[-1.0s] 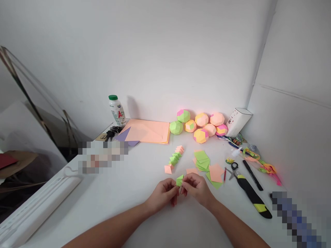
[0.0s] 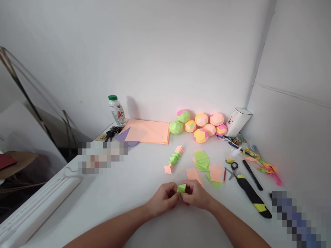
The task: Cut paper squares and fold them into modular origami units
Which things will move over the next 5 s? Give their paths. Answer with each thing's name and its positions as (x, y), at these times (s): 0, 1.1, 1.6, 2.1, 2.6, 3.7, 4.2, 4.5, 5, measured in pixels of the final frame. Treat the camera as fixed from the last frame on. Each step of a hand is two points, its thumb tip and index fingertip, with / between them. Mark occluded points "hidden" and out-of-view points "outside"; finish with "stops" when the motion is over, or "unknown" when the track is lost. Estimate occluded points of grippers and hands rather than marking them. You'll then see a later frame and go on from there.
green origami unit: (182, 188) (180, 184) (179, 184) (174, 176) (166, 173) stops
left hand: (181, 195)/(175, 198) (177, 179)/(176, 184) (178, 179)/(175, 183) (182, 208)/(174, 212) (182, 206)/(175, 210) (183, 191)/(179, 194) (182, 194)/(179, 195) (183, 198)/(183, 201) (179, 201)/(183, 204)
right hand: (183, 197)/(184, 196) (182, 183)/(182, 190) (181, 185)/(182, 189) (179, 177)/(178, 179) (177, 177)/(175, 179) (181, 188)/(186, 199) (180, 192)/(188, 200) (182, 198)/(188, 203) (182, 200)/(187, 204)

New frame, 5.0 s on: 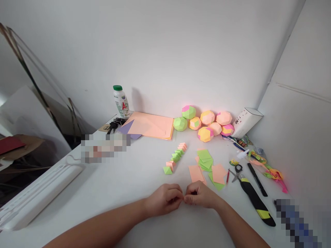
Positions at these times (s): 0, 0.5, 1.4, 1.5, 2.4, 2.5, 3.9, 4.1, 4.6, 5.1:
peach paper piece: (197, 174) (197, 174) (195, 175) (195, 176) (189, 180) (188, 187) (195, 197) (190, 190) (192, 198) (193, 196)
left hand: (180, 200)/(184, 203) (177, 198)/(180, 201) (182, 196)/(177, 200) (182, 195)/(177, 199) (179, 187)/(182, 176) (182, 192)/(183, 175) (182, 206)/(189, 194) (183, 205)/(186, 191) (180, 197)/(191, 193) (182, 197)/(181, 207)
right hand: (183, 200)/(188, 203) (183, 202)/(188, 206) (197, 180)/(191, 175) (198, 183)/(191, 175) (195, 177)/(199, 186) (192, 179)/(200, 187) (188, 180)/(184, 186) (184, 189)/(181, 190) (188, 201)/(184, 189) (258, 204)/(257, 197)

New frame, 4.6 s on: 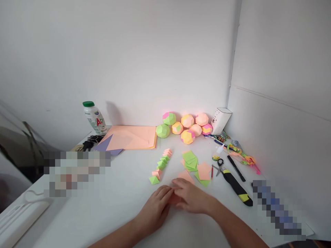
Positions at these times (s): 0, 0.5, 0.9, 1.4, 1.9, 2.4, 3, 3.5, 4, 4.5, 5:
black and yellow utility knife: (236, 187) (235, 185) (208, 196) (196, 204) (193, 205) (194, 206) (194, 205) (194, 207) (197, 209) (200, 204) (202, 207)
left hand: (168, 203)/(178, 195) (169, 202)/(170, 211) (170, 201)/(170, 210) (168, 202)/(169, 211) (168, 202)/(169, 211) (168, 202)/(168, 211) (168, 203)/(169, 212) (168, 202)/(169, 211) (168, 202)/(169, 211) (171, 205)/(174, 210) (171, 213)/(176, 210)
right hand: (176, 204)/(172, 193) (238, 189)/(237, 183) (206, 197)/(204, 198) (196, 205)/(192, 205) (195, 219)/(188, 206) (195, 214)/(189, 203) (195, 213)/(189, 203) (196, 213)/(189, 202) (199, 209)/(196, 211) (202, 199)/(197, 202) (201, 198)/(200, 211)

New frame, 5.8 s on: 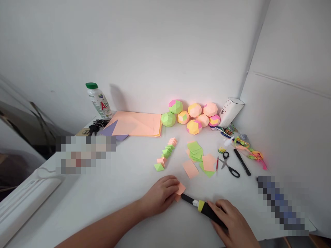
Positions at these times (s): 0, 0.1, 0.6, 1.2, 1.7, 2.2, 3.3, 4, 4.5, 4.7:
black and yellow utility knife: (212, 214) (211, 214) (210, 214) (206, 209) (200, 198) (201, 195) (213, 186) (210, 188) (221, 178) (234, 175)
left hand: (177, 194)/(181, 195) (177, 195)/(180, 197) (180, 222)/(186, 189) (178, 233)/(186, 188) unknown
right hand: (216, 219)/(205, 201) (214, 218)/(203, 200) (213, 220)/(205, 200) (211, 214)/(202, 197) (205, 203)/(196, 188) (207, 200)/(197, 186) (211, 172)/(207, 182) (207, 180)/(205, 182) (218, 180)/(215, 166) (234, 180)/(232, 168)

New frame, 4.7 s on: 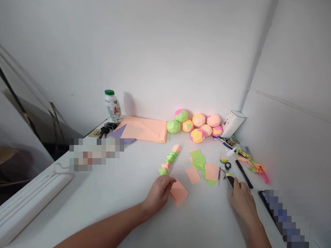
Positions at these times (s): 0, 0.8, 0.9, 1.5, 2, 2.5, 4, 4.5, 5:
peach paper piece: (178, 193) (187, 194) (191, 193) (185, 191) (182, 187) (183, 183) (182, 186) (183, 187) (182, 183)
black and yellow utility knife: (235, 186) (237, 195) stops
peach paper square: hidden (188, 180) (190, 176) (192, 174) stops
left hand: (172, 181)/(176, 184) (186, 209)/(188, 204) (188, 211)/(191, 198) (184, 178)/(191, 192) (185, 183)/(182, 191) (183, 183)/(180, 188) (183, 183)/(177, 190) (183, 183)/(177, 190) (181, 181)/(177, 189)
right hand: (235, 191)/(234, 179) (189, 186)/(189, 184) (191, 178)/(196, 183) (187, 186)/(181, 191) (184, 186)/(184, 194) (185, 182)/(189, 193) (185, 183)/(185, 185) (186, 183)/(185, 186) (182, 184)/(184, 192)

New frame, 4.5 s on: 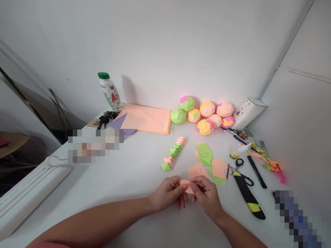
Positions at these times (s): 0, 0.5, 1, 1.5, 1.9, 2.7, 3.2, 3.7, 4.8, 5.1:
peach paper piece: (188, 187) (186, 183) (187, 182) (188, 184) (186, 179) (188, 181) (187, 179) (187, 182) stops
left hand: (188, 184)/(181, 190) (185, 181)/(181, 189) (189, 185)/(185, 190) (189, 187)/(185, 193) (188, 181)/(183, 187) (187, 183)/(182, 187) (187, 181)/(180, 184) (185, 179)/(184, 181) (187, 186)/(187, 179) (189, 186)/(190, 178)
right hand: (191, 183)/(190, 186) (186, 184)/(188, 192) (188, 185)/(191, 193) (188, 191)/(188, 191) (196, 178)/(197, 180) (189, 186)/(199, 194) (191, 183)/(194, 189) (192, 181)/(191, 186) (191, 189)/(188, 180) (189, 187)/(187, 178)

